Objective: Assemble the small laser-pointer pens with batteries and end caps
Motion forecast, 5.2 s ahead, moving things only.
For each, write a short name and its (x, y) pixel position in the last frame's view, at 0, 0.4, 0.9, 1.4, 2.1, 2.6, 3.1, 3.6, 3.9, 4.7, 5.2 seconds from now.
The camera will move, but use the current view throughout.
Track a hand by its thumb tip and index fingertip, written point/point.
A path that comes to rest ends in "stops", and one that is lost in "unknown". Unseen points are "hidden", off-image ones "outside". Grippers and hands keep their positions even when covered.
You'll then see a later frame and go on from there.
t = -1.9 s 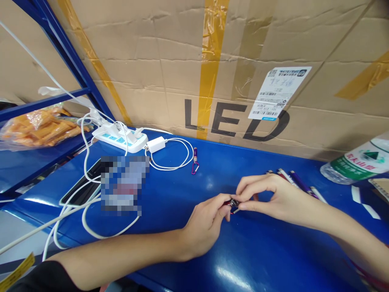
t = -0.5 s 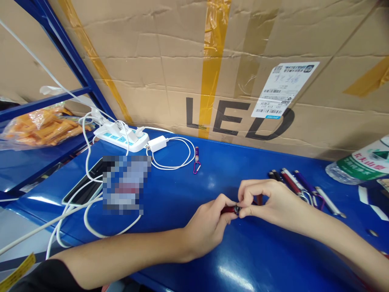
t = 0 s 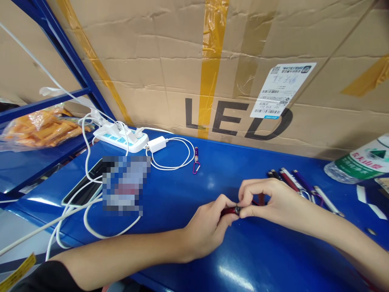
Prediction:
red laser-pointer pen: (230, 211) (227, 207) (217, 206) (228, 211) (236, 221) (237, 219) (238, 220) (238, 218) (238, 219) (240, 220) (240, 221)
left hand: (234, 214)/(236, 216) (233, 209)/(236, 211) (227, 200)/(233, 204) (233, 212)/(240, 220) (240, 224)/(249, 228) (237, 222)/(246, 229) (239, 223)/(246, 230) (239, 221)/(244, 228) (239, 222)/(242, 230) (241, 226)/(246, 223) (243, 227)/(248, 224)
right hand: (237, 211)/(246, 215) (236, 207)/(244, 210) (220, 197)/(219, 196) (234, 214)/(238, 216) (247, 227)/(244, 224) (247, 225)/(241, 223) stops

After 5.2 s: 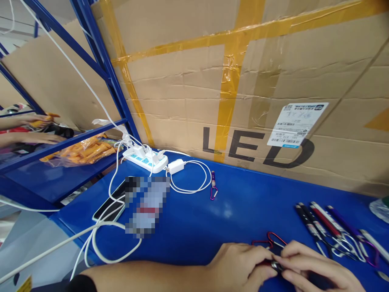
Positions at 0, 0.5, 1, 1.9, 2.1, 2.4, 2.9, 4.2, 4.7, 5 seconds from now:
left hand: (273, 271)/(279, 269) (273, 270)/(279, 272) (271, 266)/(277, 263) (271, 270)/(275, 262) (271, 267)/(275, 262) (269, 259)/(276, 261) (267, 259)/(274, 266) (270, 267)/(271, 273) (270, 259)/(271, 265) (274, 264)/(282, 265)

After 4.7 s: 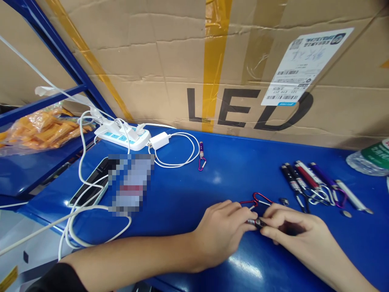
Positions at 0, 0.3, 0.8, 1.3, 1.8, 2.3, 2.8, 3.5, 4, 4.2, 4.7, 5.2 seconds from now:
red laser-pointer pen: (253, 222) (256, 226) (253, 219) (257, 225) (259, 233) (256, 234) (257, 231) (255, 228) (252, 223) (253, 222) (256, 221) (259, 229)
left hand: (256, 220)/(256, 223) (259, 224)/(266, 222) (252, 218)/(260, 223) (255, 222)/(260, 228) (255, 233)/(262, 238) (253, 234)/(259, 242) (252, 227)/(257, 238) (253, 225)/(257, 233) (254, 224)/(257, 228) (254, 222)/(258, 225) (259, 223)/(263, 222) (259, 227)/(260, 236)
right hand: (256, 230)/(272, 242) (256, 230)/(275, 239) (265, 223)/(264, 219) (275, 230)/(278, 246) (274, 238)/(278, 251) (269, 236)/(272, 250) (258, 235)/(273, 248) (258, 231)/(274, 243) (262, 226)/(264, 229) (262, 225)/(264, 228) (266, 229)/(268, 233) (270, 231)/(271, 247)

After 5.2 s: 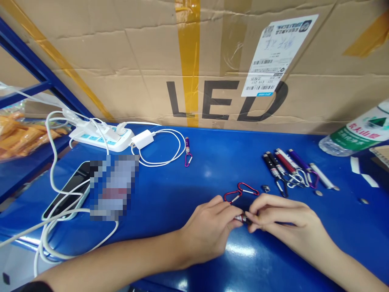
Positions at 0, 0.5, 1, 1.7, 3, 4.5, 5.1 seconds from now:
red laser-pointer pen: (240, 218) (240, 220) (239, 215) (241, 212) (237, 210) (243, 220) (240, 218)
left hand: (240, 216)/(242, 224) (240, 218)/(243, 221) (242, 214)/(244, 216) (241, 213)/(250, 203) (234, 209)/(244, 212) (238, 216)/(241, 225) (240, 217)/(243, 218)
right hand: (249, 219)/(251, 234) (243, 222)/(250, 236) (241, 215)/(262, 228) (243, 209)/(255, 225) (246, 213)/(247, 219) (239, 219)/(262, 234) (240, 215)/(263, 231)

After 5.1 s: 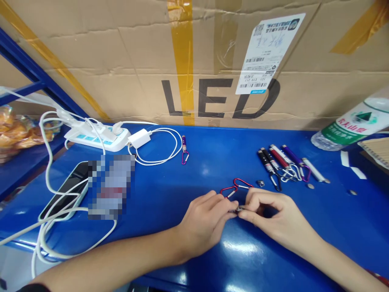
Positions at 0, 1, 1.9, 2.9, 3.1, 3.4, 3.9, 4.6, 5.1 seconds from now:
left hand: (235, 210)/(238, 211) (236, 210)/(244, 204) (232, 206)/(238, 207) (232, 207)/(238, 206) (233, 209)/(239, 212) (236, 212)/(243, 217) (237, 214)/(240, 222) (236, 212)/(241, 216) (234, 209)/(241, 206)
right hand: (235, 208)/(256, 222) (234, 207)/(255, 222) (236, 207)/(245, 216) (244, 208)/(242, 216) (245, 207)/(241, 216) (245, 209)/(245, 221) (241, 212)/(244, 227) (237, 213)/(240, 223) (239, 210)/(246, 220)

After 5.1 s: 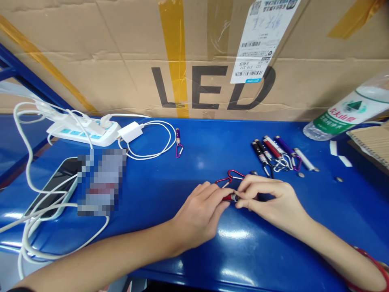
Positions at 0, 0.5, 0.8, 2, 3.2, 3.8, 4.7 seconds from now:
red laser-pointer pen: (230, 197) (231, 203) (230, 203) (225, 200) (224, 197) (223, 193) (223, 192)
left hand: (228, 199)/(235, 196) (226, 201)/(226, 212) (225, 201)/(226, 211) (226, 200)/(233, 198) (225, 198)/(232, 197) (221, 194)/(231, 190) (220, 193)/(230, 192)
right hand: (232, 201)/(239, 210) (229, 204)/(242, 215) (227, 204)/(248, 213) (227, 197)/(244, 209) (228, 195)/(242, 207) (229, 196)/(231, 191) (233, 199)/(226, 191)

